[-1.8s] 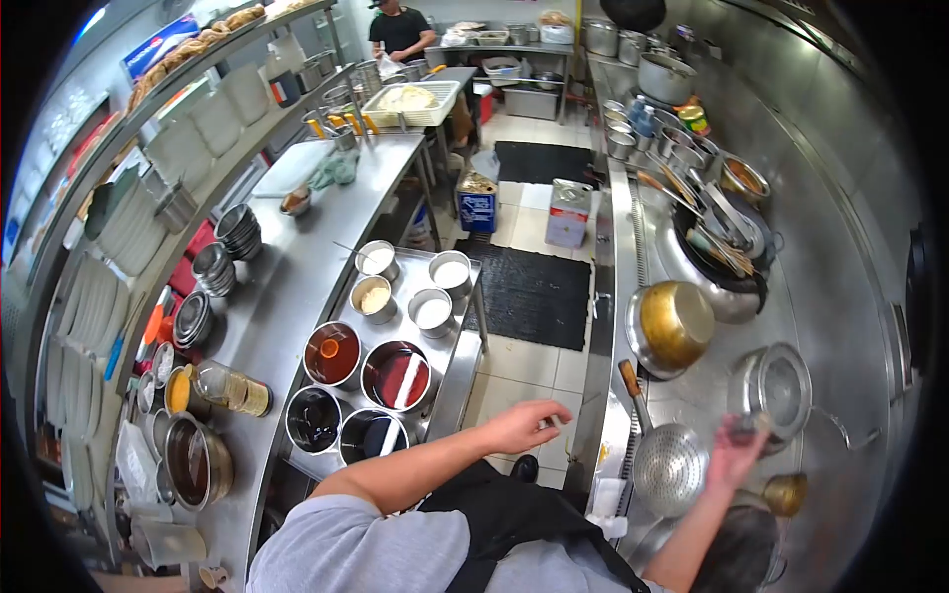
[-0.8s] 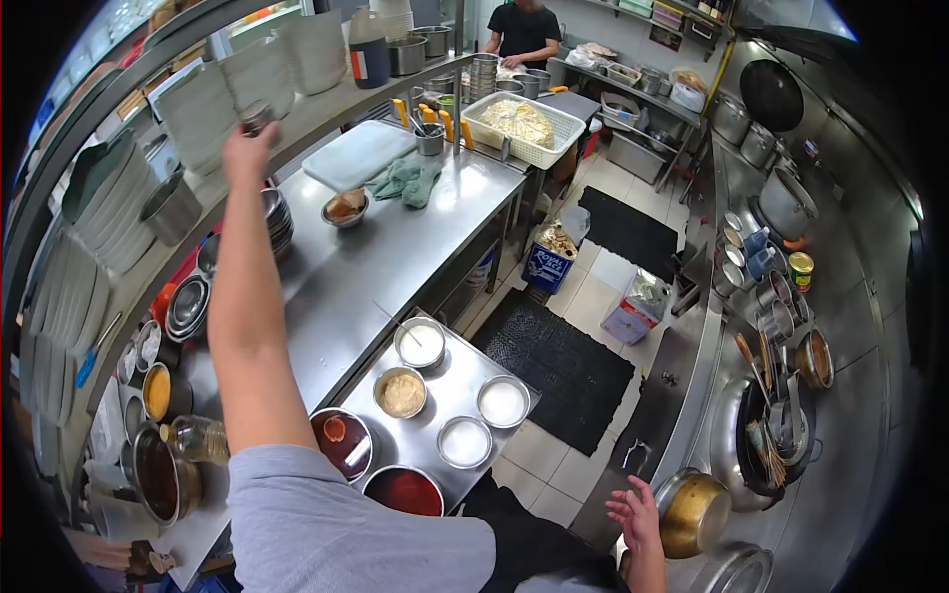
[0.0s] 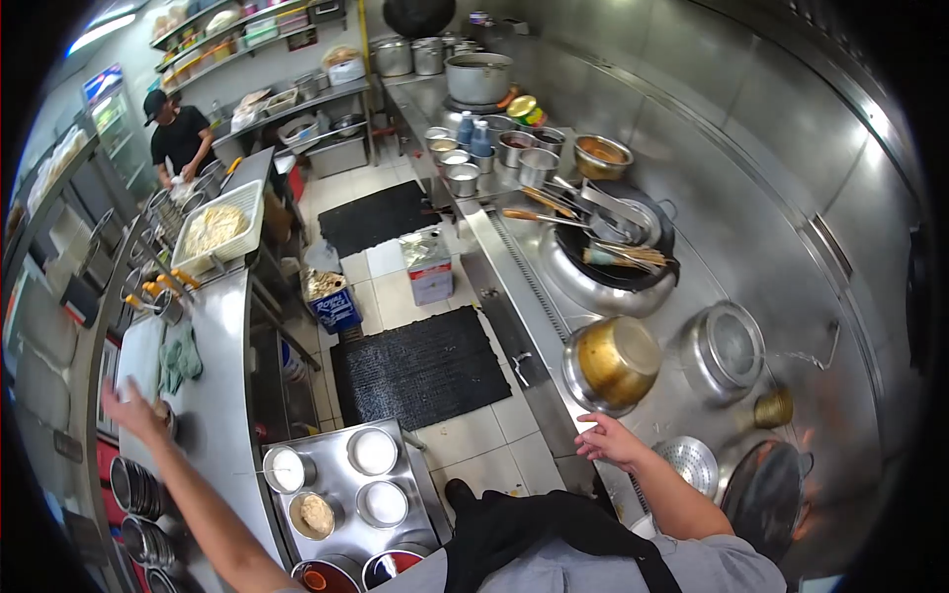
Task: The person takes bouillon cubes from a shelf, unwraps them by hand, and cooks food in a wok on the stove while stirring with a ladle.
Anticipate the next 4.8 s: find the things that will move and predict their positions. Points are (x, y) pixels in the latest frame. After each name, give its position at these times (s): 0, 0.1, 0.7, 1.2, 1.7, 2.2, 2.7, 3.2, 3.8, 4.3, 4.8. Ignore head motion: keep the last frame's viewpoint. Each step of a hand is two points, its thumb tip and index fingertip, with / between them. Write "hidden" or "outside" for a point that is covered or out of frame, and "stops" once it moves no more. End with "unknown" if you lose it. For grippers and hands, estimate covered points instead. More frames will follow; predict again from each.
left hand: (125, 377)/(107, 377) (188, 356)/(172, 348) (549, 422)/(541, 425) (612, 465)/(606, 464) outside unknown
right hand: (583, 435)/(579, 421) (601, 445)/(596, 431) (729, 516)/(726, 505) outside unknown

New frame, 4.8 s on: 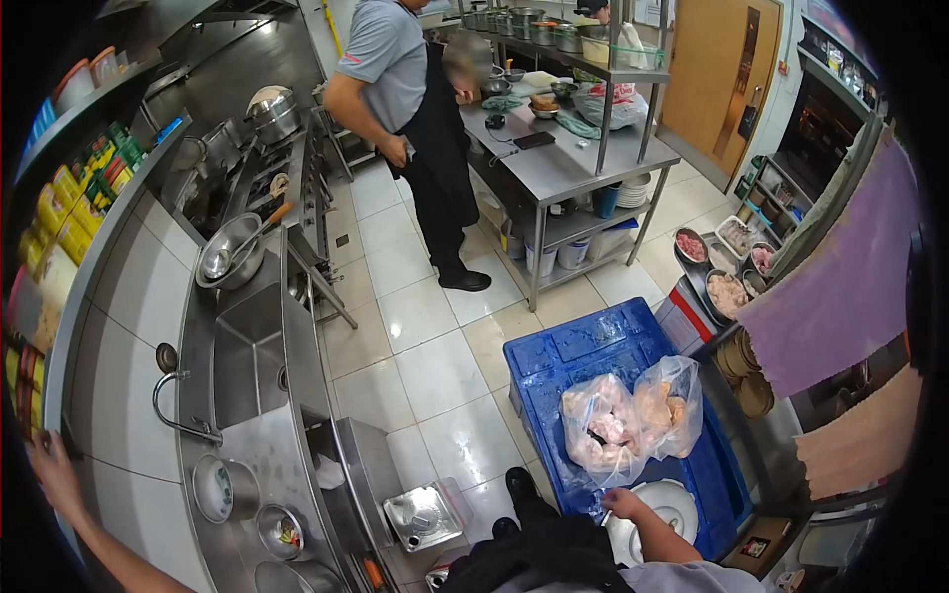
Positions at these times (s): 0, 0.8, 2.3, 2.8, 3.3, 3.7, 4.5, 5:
thin black cable: (501, 156) (501, 156) (501, 156) (495, 141) (502, 131) (501, 135) (512, 145) (513, 145)
right hand: (601, 506)/(603, 500) (524, 403)/(517, 394) (553, 324)/(558, 325) (517, 305)/(523, 309) (522, 296)/(528, 299) (523, 301)/(529, 305) (530, 295)/(536, 298) (534, 298)/(539, 301)

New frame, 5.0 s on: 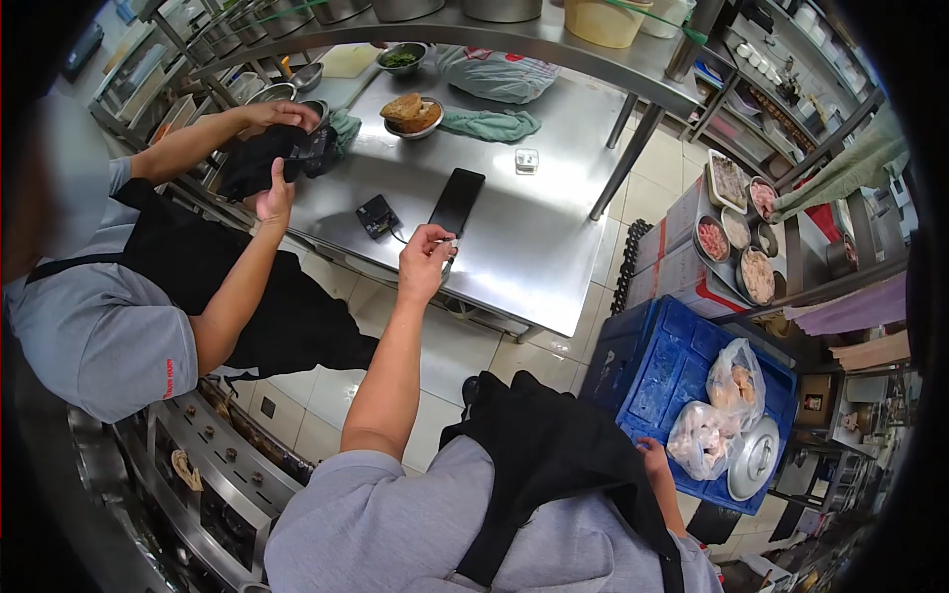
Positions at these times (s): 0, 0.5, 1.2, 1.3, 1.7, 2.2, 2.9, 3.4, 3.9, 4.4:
thin black cable: (439, 242) (428, 240) (430, 238) (432, 238) (438, 235) (435, 235) (421, 253) (420, 264) stops
left hand: (448, 245)/(445, 233) (434, 244)/(435, 234) (432, 238)/(432, 229) (431, 237)/(433, 230) (444, 238)/(439, 230) (444, 238)/(438, 231) (419, 221)/(408, 211) (460, 419)/(454, 418) (470, 510)/(465, 502) outside
right hand: (637, 445)/(637, 438) (627, 443)/(627, 435) (618, 447)/(617, 440) (618, 448)/(618, 441) (619, 447)/(619, 440) (620, 444)/(621, 437) (628, 445)/(627, 438) (639, 447)/(636, 439) (610, 390)/(601, 380) (532, 492)/(528, 490)

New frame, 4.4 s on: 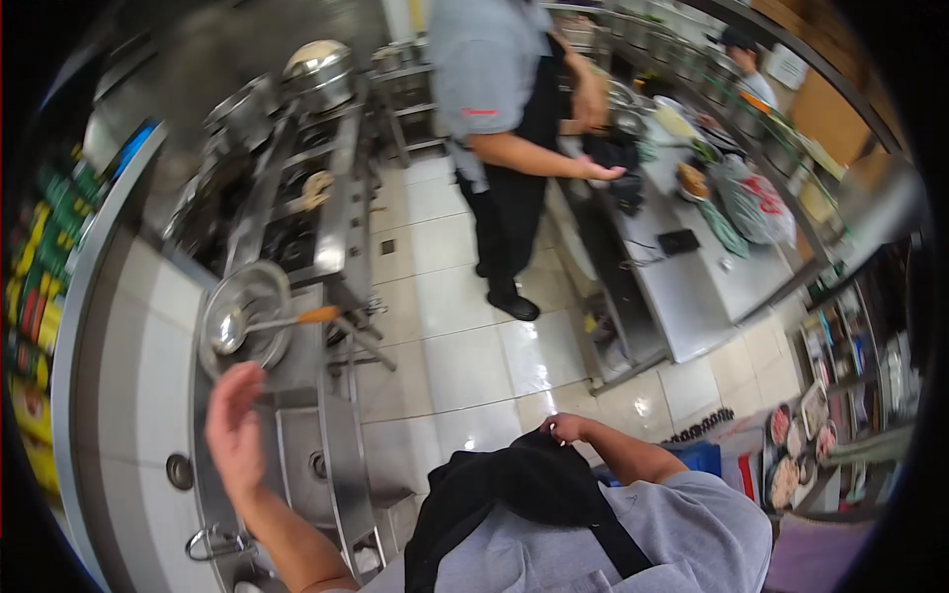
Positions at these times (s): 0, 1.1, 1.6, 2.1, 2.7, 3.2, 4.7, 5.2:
clear plastic tub of bouillon cubes: hidden hidden hidden (71, 160) (183, 304) (184, 329) hidden hidden

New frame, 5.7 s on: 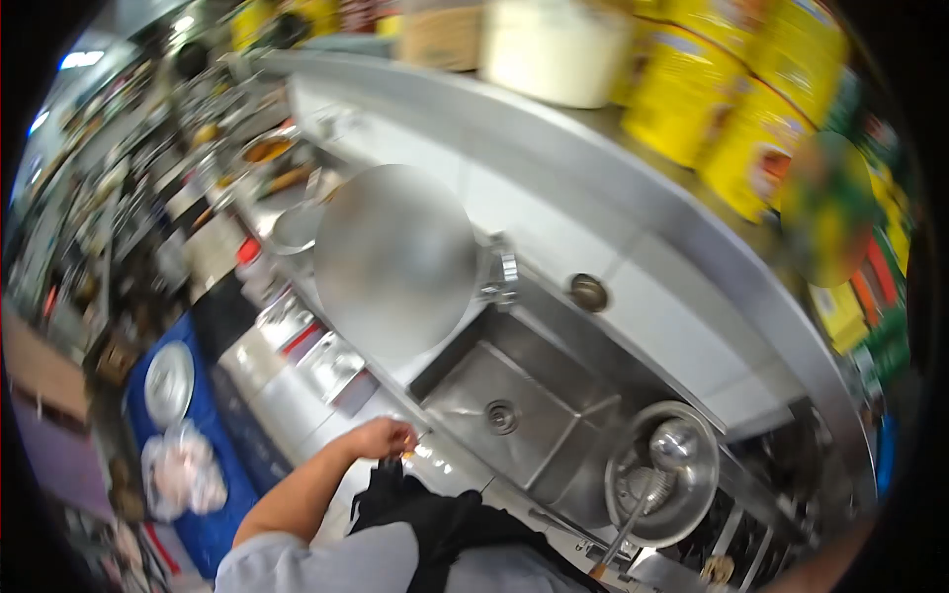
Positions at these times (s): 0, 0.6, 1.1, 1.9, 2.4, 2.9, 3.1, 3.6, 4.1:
bouillon cube: hidden (239, 413) (195, 368) (128, 256) (147, 229) (143, 207) (146, 195) (157, 171) (163, 146)
bouillon cube: hidden (234, 415) (191, 380) (128, 267) (145, 238) (139, 213) (141, 201) hidden hidden
gold and white foil wrapper: hidden hidden hidden hidden hidden hidden (146, 195) (157, 171) (163, 146)

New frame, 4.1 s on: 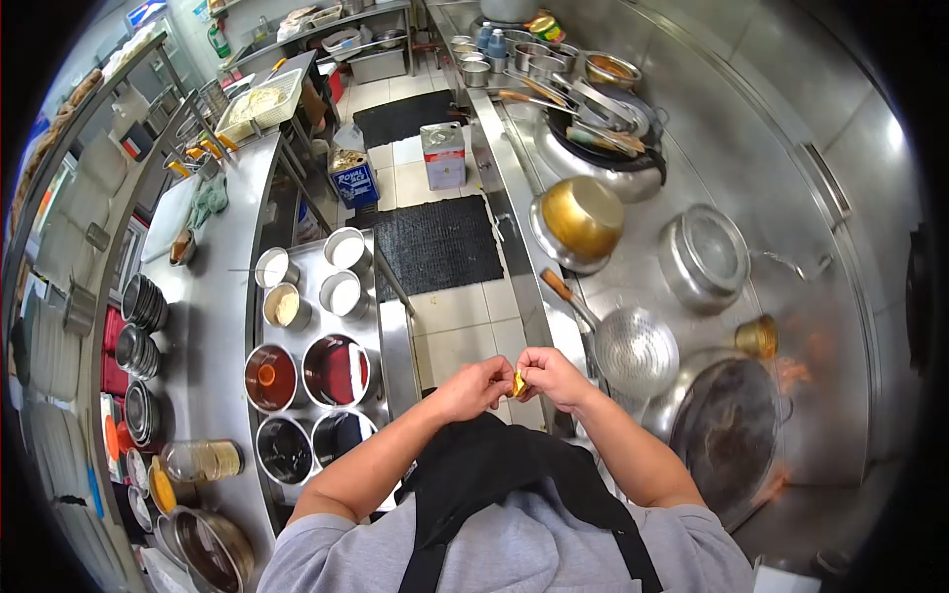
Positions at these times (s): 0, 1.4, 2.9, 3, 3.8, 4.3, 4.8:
bouillon cube: (517, 384) (391, 55) outside outside hidden hidden hidden
bouillon cube: hidden (385, 57) (393, 3) (393, 2) outside outside outside
gold and white foil wrapper: (517, 384) (391, 55) outside outside outside (430, 7) outside
left hand: (510, 383)/(506, 384) (387, 56)/(387, 57) outside/(396, 1) outside outside (434, 7)/(438, 6) outside
right hand: (518, 370)/(517, 375) (394, 52)/(393, 54) outside outside outside (437, 6)/(438, 7) outside

